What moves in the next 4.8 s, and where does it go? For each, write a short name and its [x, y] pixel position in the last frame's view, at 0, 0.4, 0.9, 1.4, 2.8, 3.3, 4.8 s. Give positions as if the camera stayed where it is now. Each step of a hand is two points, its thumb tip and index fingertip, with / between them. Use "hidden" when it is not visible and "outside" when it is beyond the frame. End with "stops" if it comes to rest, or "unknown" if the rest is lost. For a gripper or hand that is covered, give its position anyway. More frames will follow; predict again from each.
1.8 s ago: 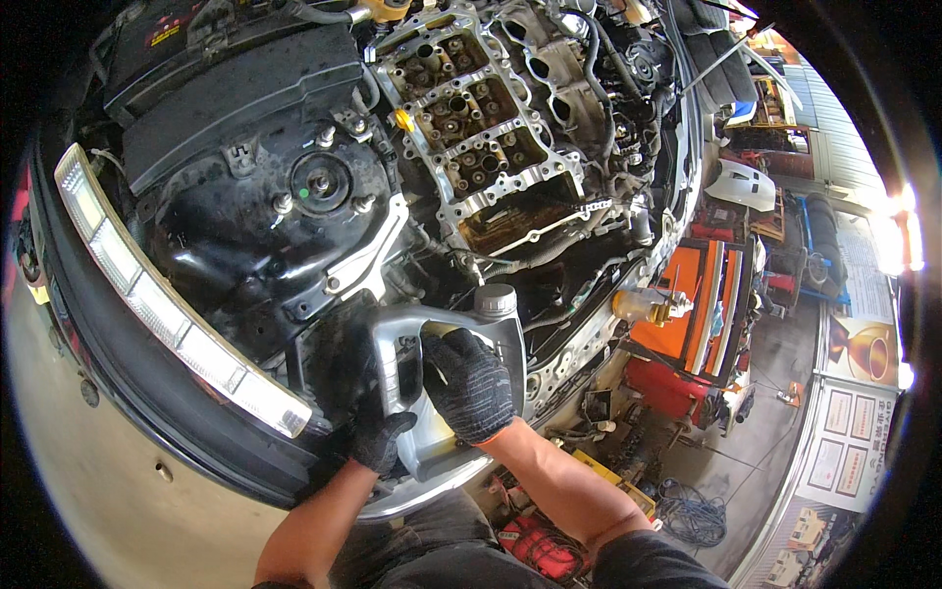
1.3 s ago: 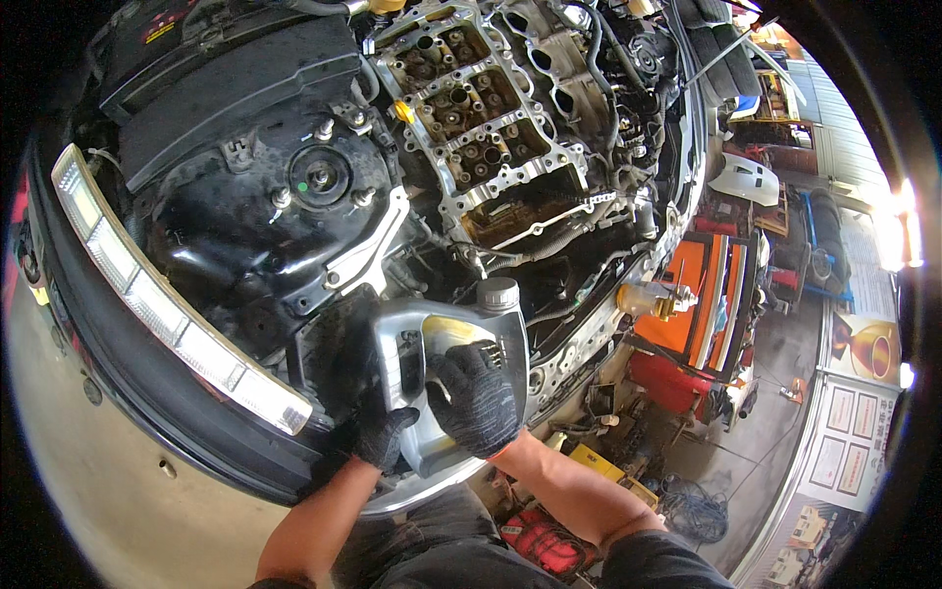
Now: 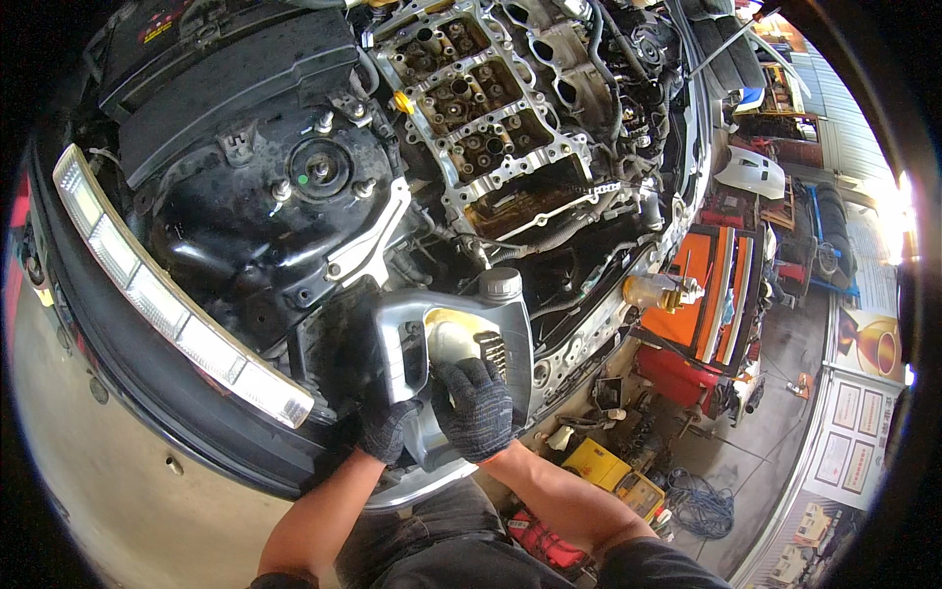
cut-open gray oil jug tray: [450, 370] [450, 369] [456, 368] [467, 371] [478, 383] stops
left hand: [414, 405]/[402, 371] [416, 407]/[401, 374] [421, 410]/[400, 374] [433, 409]/[414, 369] [444, 430]/[421, 377] stops
right hand: [445, 389]/[439, 366] [444, 385]/[443, 365] [442, 382]/[441, 367] [514, 322]/[507, 306] [392, 52]/[398, 33] [411, 34]/[409, 18] [383, 71]/[397, 65]

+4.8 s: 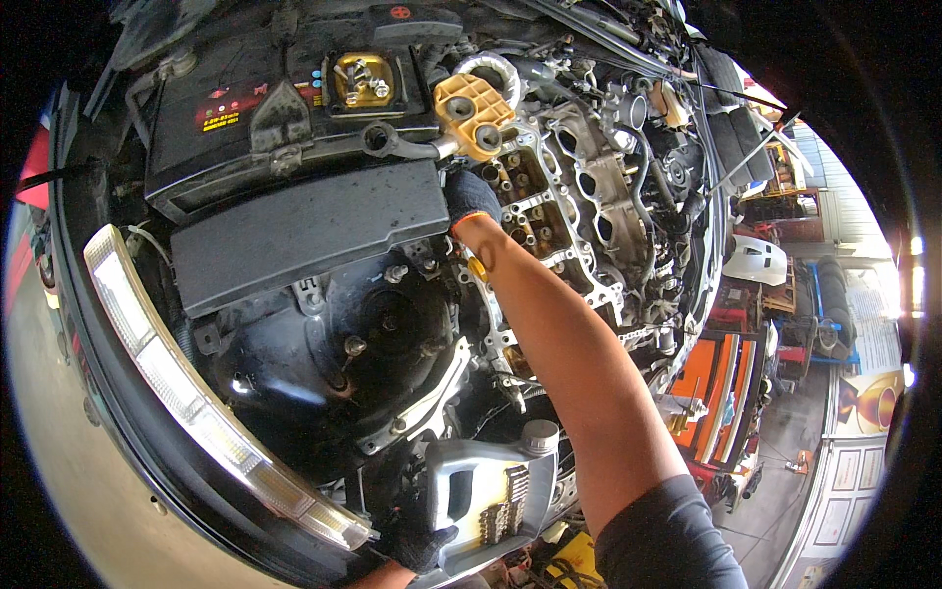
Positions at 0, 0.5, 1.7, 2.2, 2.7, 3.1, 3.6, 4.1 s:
cut-open gray oil jug tray: [489, 499] [488, 500] [484, 501] [486, 501] [485, 499] [483, 491] [475, 451] [482, 442]
left hand: [458, 535]/[438, 493] [460, 534]/[438, 492] [458, 536]/[434, 492] [458, 535]/[431, 493] [455, 535]/[435, 492] [449, 526]/[427, 483] [435, 484]/[434, 470] [435, 474]/[444, 468]
right hand: [436, 191]/[448, 184] [446, 189]/[455, 187] [439, 193]/[452, 180] [446, 191]/[450, 188] [440, 205]/[446, 196] [617, 355]/[617, 341] [573, 497]/[577, 487] [582, 468]/[591, 447]

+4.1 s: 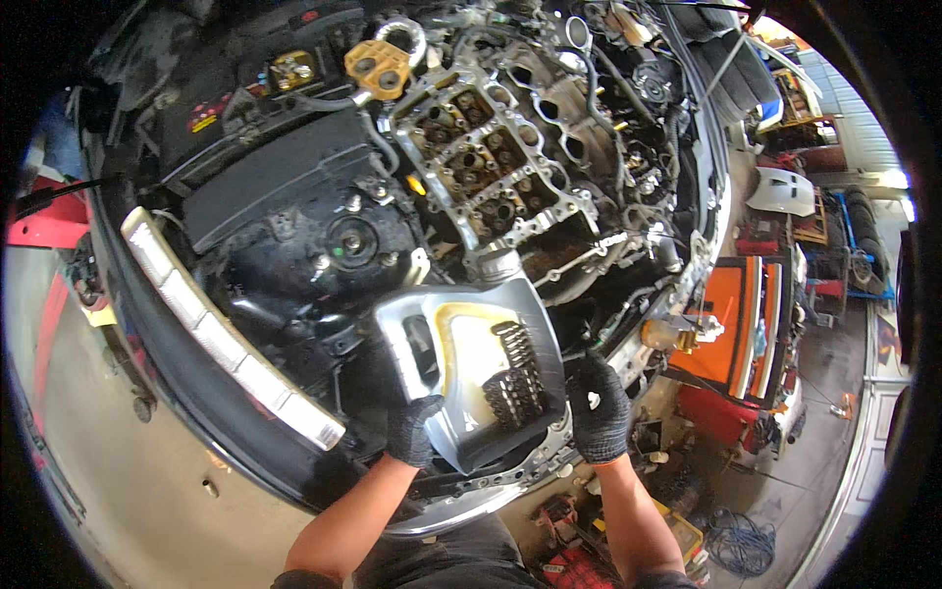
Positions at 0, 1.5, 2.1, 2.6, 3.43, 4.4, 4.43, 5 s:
cut-open gray oil jug tray: [477, 365] [520, 400] [495, 393] [488, 394] [460, 322] [467, 318] stops
left hand: [434, 399]/[442, 394] [502, 443]/[469, 393] [375, 263]/[358, 214] [367, 260]/[359, 221] [441, 289]/[443, 263] [402, 291]/[411, 295] [402, 291]/[412, 295] [412, 290]/[414, 292]
right hand: [575, 384]/[582, 361] [577, 420]/[564, 415] [559, 417]/[544, 417] [551, 429]/[538, 426] [538, 334]/[525, 329] [496, 273]/[501, 257] stops

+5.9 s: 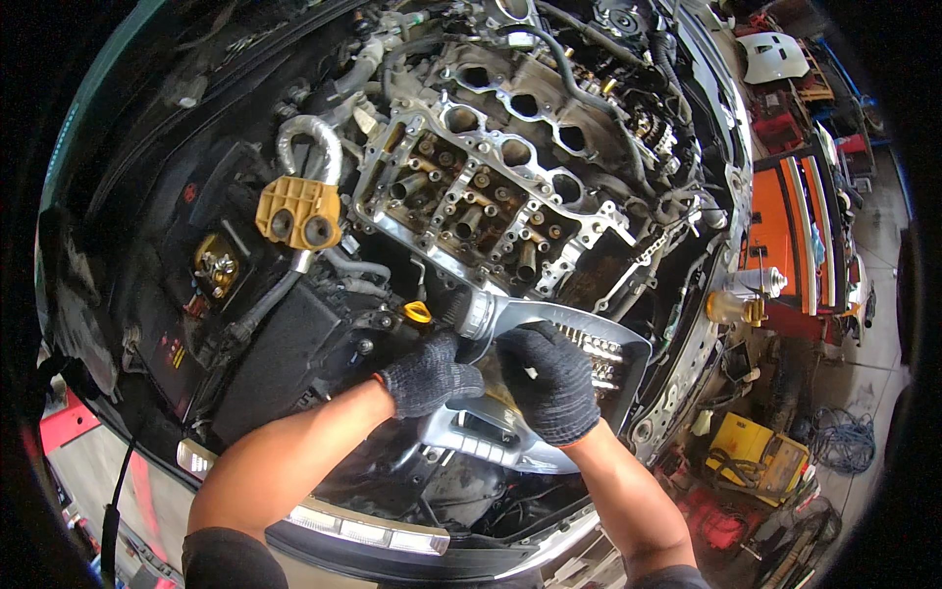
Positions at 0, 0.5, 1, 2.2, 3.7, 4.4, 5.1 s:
small metal rocker arm: [531, 373] hidden hidden [424, 167] stops
left hand: [478, 387]/[474, 354] [494, 389]/[486, 359] [501, 387]/[492, 383] [486, 390]/[478, 359] [483, 387]/[474, 363] [492, 385]/[484, 357] [500, 387]/[495, 382]
right hand: [511, 359]/[506, 343] [475, 192]/[464, 174] [422, 174]/[427, 164] [587, 342]/[589, 323] [536, 354]/[536, 342] [550, 357]/[552, 350] [439, 175]/[444, 170]

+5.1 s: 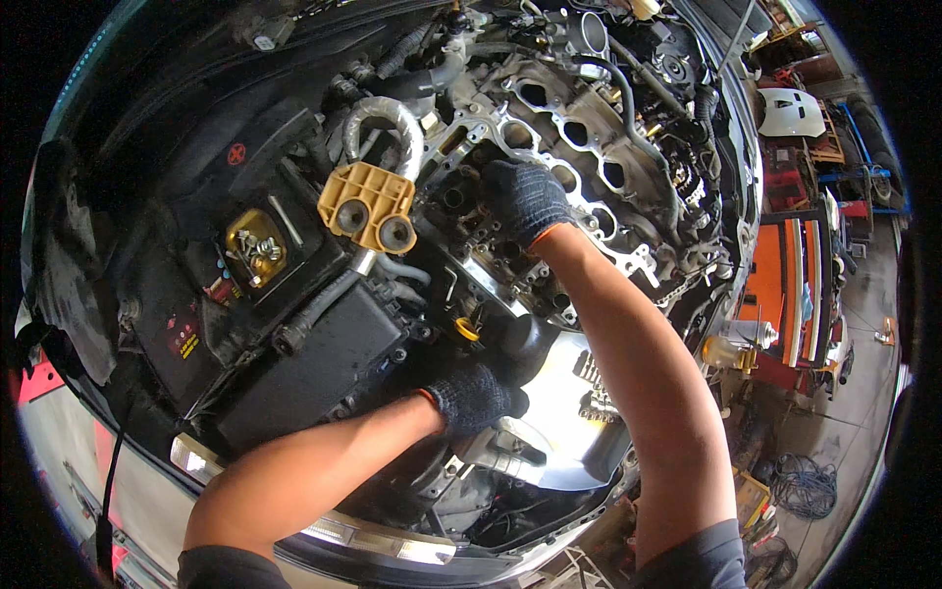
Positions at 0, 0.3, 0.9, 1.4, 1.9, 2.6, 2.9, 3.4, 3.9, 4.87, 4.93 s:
left hand: [519, 405]/[511, 399] [514, 407]/[508, 401] [516, 407]/[524, 368] [507, 405]/[499, 371] [496, 400]/[493, 381] [499, 400]/[490, 375] [504, 399]/[495, 364] [513, 401]/[503, 376] [514, 409]/[512, 370] [518, 403]/[515, 382] [514, 406]/[515, 380]
right hand: [485, 186]/[488, 181] [486, 189]/[486, 182] [485, 184]/[483, 179] [616, 390]/[620, 376] [578, 372]/[575, 364] [542, 382]/[549, 369] [548, 392]/[562, 378] [530, 221]/[532, 211] [515, 219]/[517, 203] [511, 226]/[520, 220] [511, 227]/[522, 217]

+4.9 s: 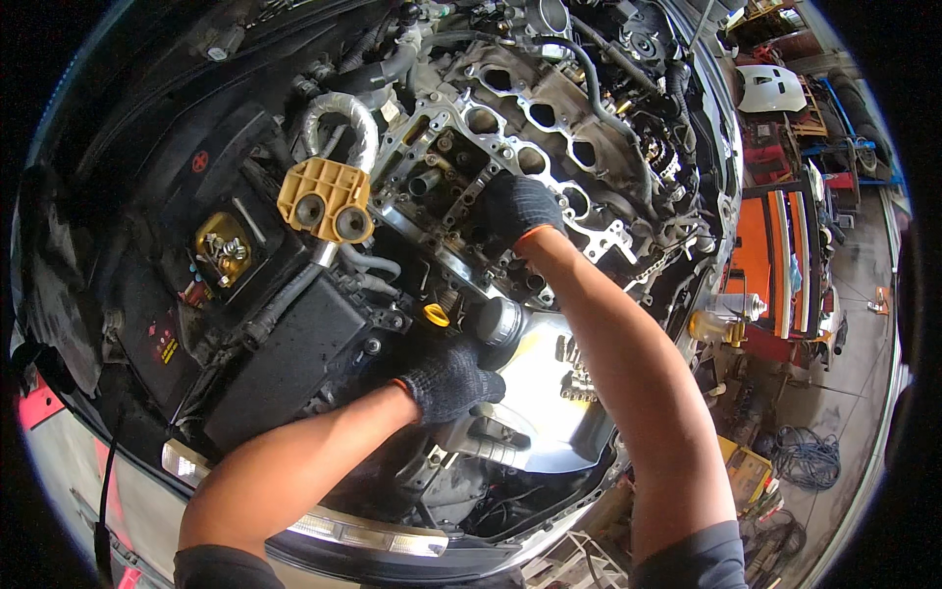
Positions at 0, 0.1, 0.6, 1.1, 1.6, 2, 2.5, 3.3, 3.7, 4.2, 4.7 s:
left hand: [498, 388]/[495, 368] [496, 392]/[495, 365] [495, 397]/[491, 353] [484, 387]/[480, 346] [480, 383]/[481, 350] [495, 391]/[488, 355] [491, 396]/[488, 357] [497, 388]/[492, 358] [487, 395]/[485, 351] [489, 395]/[480, 359] [481, 395]/[472, 359]
right hand: [483, 212]/[492, 205] [483, 213]/[494, 203] [614, 323]/[622, 309] [559, 351]/[558, 351] [551, 370]/[557, 363] [595, 317]/[589, 306] [506, 221]/[505, 213] [495, 230]/[499, 216] [511, 232]/[510, 222] [608, 339]/[608, 331] [560, 359]/[561, 356]

